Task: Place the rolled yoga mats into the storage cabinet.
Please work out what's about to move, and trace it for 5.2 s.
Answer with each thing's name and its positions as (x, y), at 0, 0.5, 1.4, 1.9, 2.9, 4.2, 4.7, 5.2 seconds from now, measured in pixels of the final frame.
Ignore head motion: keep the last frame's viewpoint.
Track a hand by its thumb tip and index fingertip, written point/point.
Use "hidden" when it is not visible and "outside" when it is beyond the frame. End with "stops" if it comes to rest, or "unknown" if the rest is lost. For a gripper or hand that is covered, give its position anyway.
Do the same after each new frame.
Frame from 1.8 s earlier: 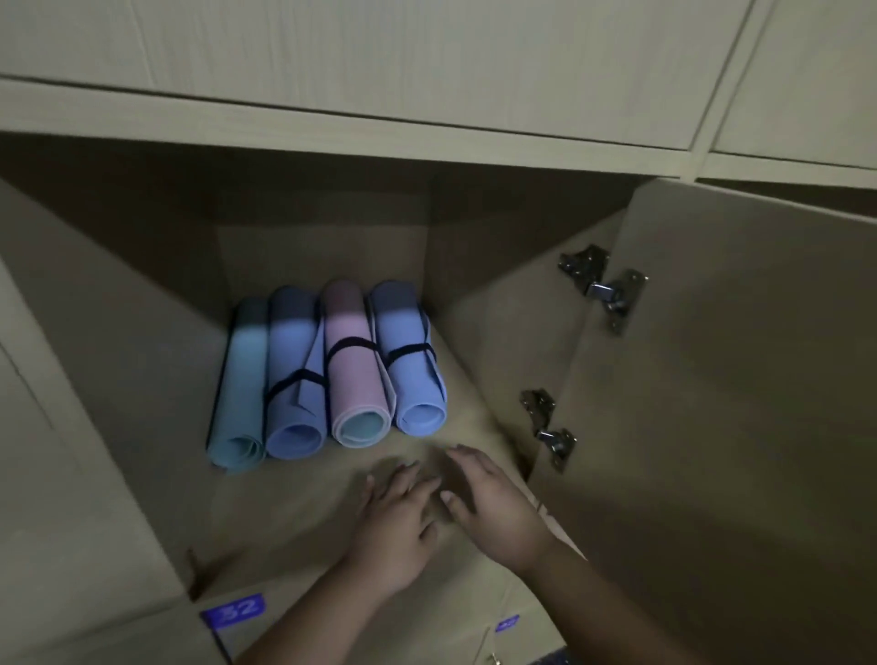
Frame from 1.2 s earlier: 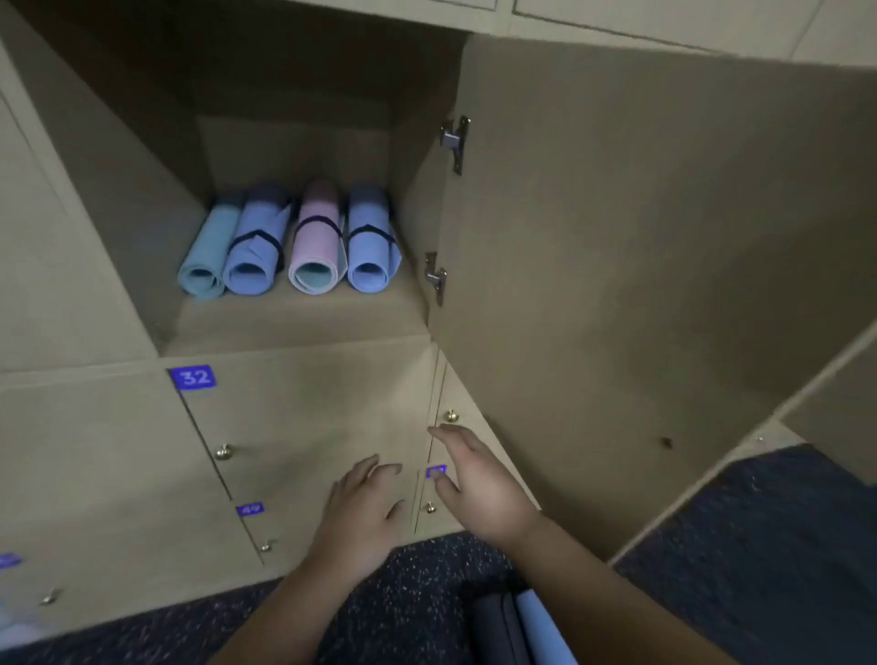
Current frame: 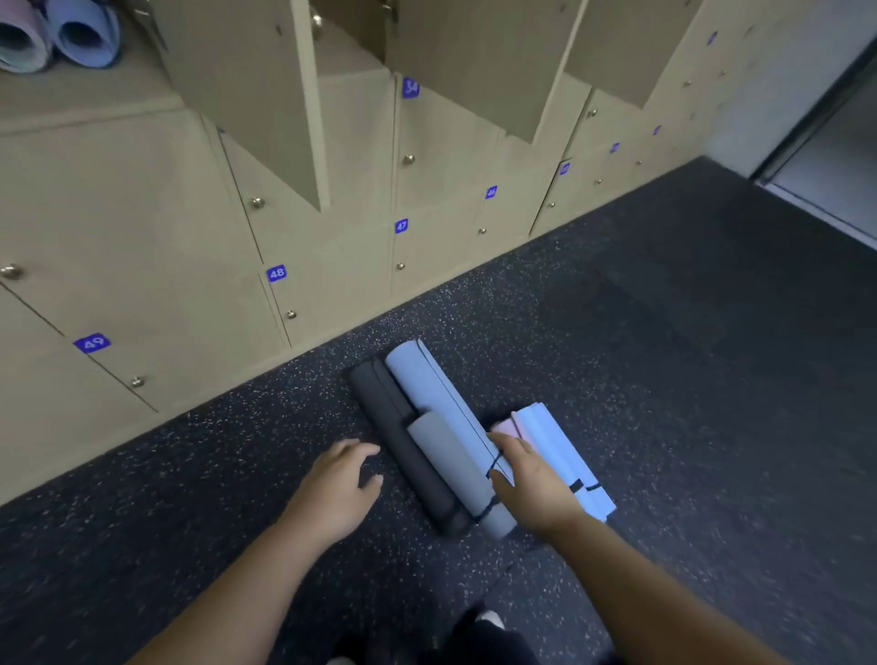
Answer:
gray rolled yoga mat: (459, 470) (459, 470) (452, 464) (458, 467) (324, 353) outside outside outside
pale pink rolled yoga mat: (508, 428) (508, 428) (528, 462) (533, 465) (467, 320) (9, 106) outside outside
left hand: (382, 467)/(380, 439) (546, 459)/(530, 441) (502, 505)/(461, 484) (498, 498)/(461, 477) (452, 392)/(324, 395) outside outside outside
right hand: (492, 467)/(488, 428) (630, 462)/(619, 439) (528, 500)/(541, 470) (540, 492)/(548, 457) (524, 360)/(503, 281) outside outside outside

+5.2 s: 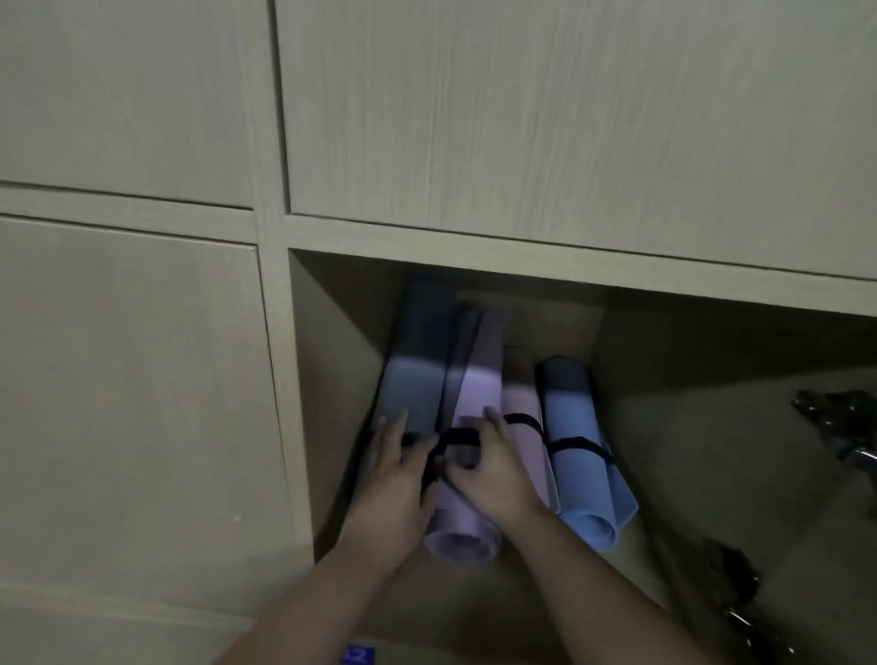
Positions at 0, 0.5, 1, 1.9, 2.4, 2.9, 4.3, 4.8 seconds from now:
gray rolled yoga mat: (411, 384) (415, 403) (413, 391) (404, 394) stops
pale pink rolled yoga mat: (470, 418) (487, 431) (490, 426) (465, 388) (468, 395) stops
left hand: (435, 469)/(432, 419) (416, 487)/(417, 462) (420, 471)/(419, 435) (440, 508)/(442, 460) (464, 585)/(440, 519) outside unknown
right hand: (442, 458)/(463, 417) (458, 493)/(480, 426) (478, 516)/(490, 432) (461, 444)/(460, 386) (470, 505)/(494, 442) outside/(471, 648) unknown

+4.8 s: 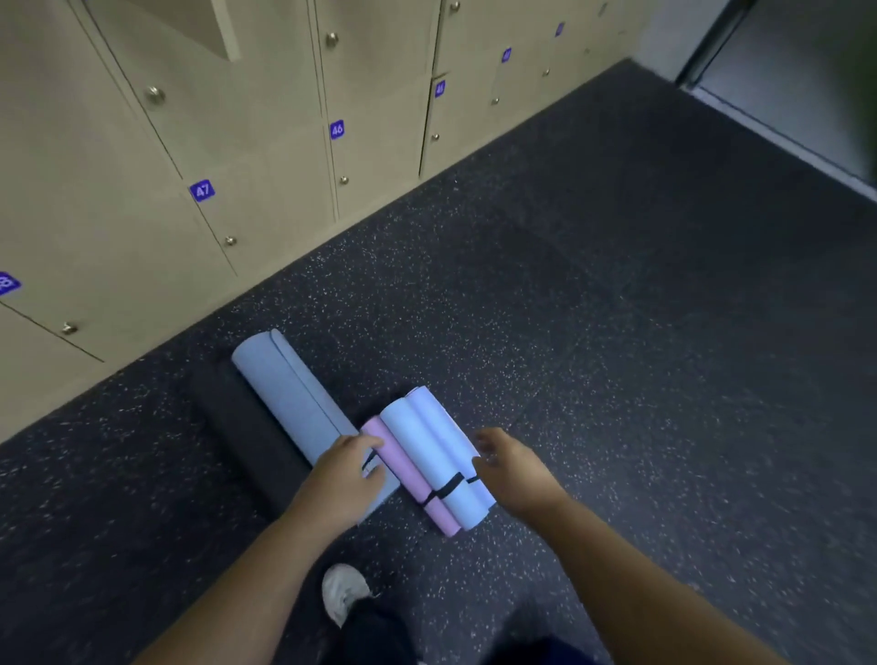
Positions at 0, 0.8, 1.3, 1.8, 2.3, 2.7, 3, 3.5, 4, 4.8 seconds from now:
light blue rolled yoga mat: (434, 463) (434, 463) (426, 455) (424, 460) (402, 442) (302, 494) outside hidden hidden hidden
periwinkle rolled yoga mat with pink lining: (454, 439) (454, 439) (446, 439) (448, 438) (456, 399) (374, 375) (173, 423) outside hidden hidden
left hand: (383, 461)/(383, 436) (444, 479)/(436, 475) (463, 476)/(424, 468) (455, 482)/(416, 470) (426, 463)/(377, 445) (369, 508)/(254, 519) (221, 643)/outside unknown
right hand: (476, 455)/(473, 430) (470, 470)/(465, 459) (475, 480)/(476, 449) (465, 482)/(480, 450) (483, 433)/(485, 396) (424, 425)/(414, 355) (307, 481)/(256, 393) outside unknown

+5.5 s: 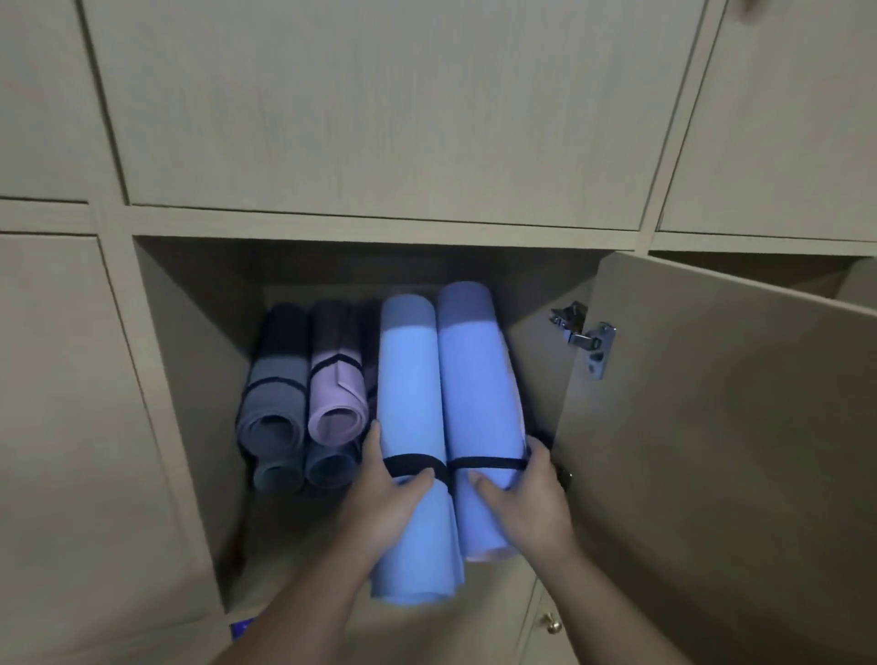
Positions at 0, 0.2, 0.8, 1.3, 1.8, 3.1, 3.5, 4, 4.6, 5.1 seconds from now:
light blue rolled yoga mat: (414, 441) (407, 416) (409, 397) (396, 365) (395, 362) hidden hidden hidden hidden hidden
periwinkle rolled yoga mat with pink lining: (482, 418) (466, 392) (455, 377) (454, 388) (446, 358) (454, 370) stops
left hand: (434, 470)/(389, 413) (426, 428)/(378, 392) (449, 446)/(441, 400) (420, 387)/(417, 370) (397, 410)/(397, 392) unknown
right hand: (470, 472)/(518, 438) (455, 439)/(497, 403) (450, 437)/(465, 412) (456, 405)/(478, 378) (453, 396)/(452, 377) unknown

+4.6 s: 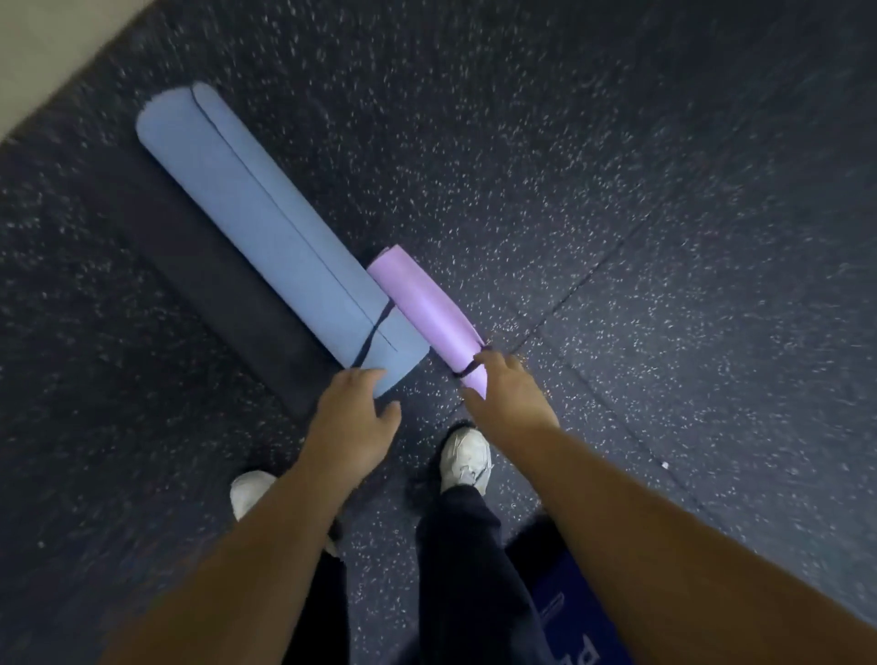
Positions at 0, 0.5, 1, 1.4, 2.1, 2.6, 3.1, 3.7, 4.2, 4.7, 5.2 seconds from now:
slim purple rolled yoga mat: (432, 318) (426, 315) (439, 316) (294, 178) hidden hidden hidden hidden hidden hidden hidden
left hand: (396, 397)/(382, 364) (413, 382)/(406, 334) (403, 370)/(396, 334) (241, 287)/(103, 152) unknown
right hand: (471, 383)/(477, 349) (463, 391)/(485, 344) (466, 378)/(489, 345) (428, 316)/(442, 231) unknown

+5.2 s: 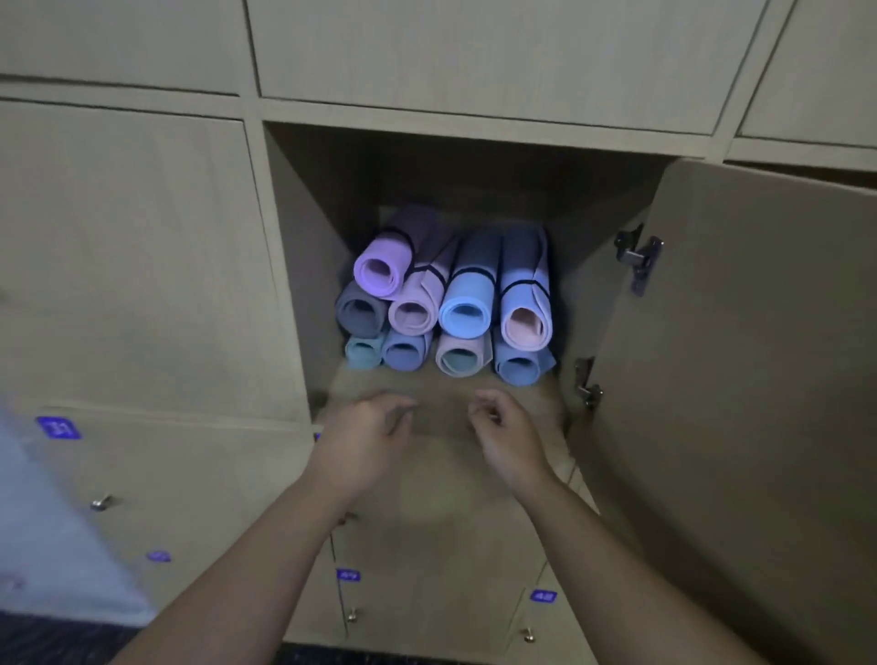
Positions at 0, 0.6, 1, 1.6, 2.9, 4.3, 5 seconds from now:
left hand: (409, 418)/(417, 404) outside unknown
right hand: (469, 406)/(466, 395) outside unknown

